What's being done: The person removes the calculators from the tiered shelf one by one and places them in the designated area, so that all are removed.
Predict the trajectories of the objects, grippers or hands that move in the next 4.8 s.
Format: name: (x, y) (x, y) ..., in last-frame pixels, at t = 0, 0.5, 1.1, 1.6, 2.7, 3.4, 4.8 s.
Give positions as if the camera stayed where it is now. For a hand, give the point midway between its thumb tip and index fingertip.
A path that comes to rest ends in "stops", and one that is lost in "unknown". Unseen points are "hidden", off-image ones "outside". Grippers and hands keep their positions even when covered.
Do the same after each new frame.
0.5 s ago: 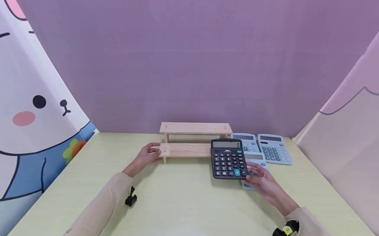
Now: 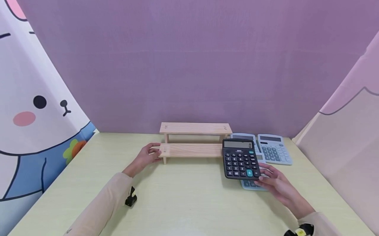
black calculator: (240, 159) (253, 160) (266, 163) (276, 166) (290, 172) (289, 172) hidden
right hand: (257, 172) (271, 173) (286, 177) (297, 179) (313, 186) (312, 185) unknown

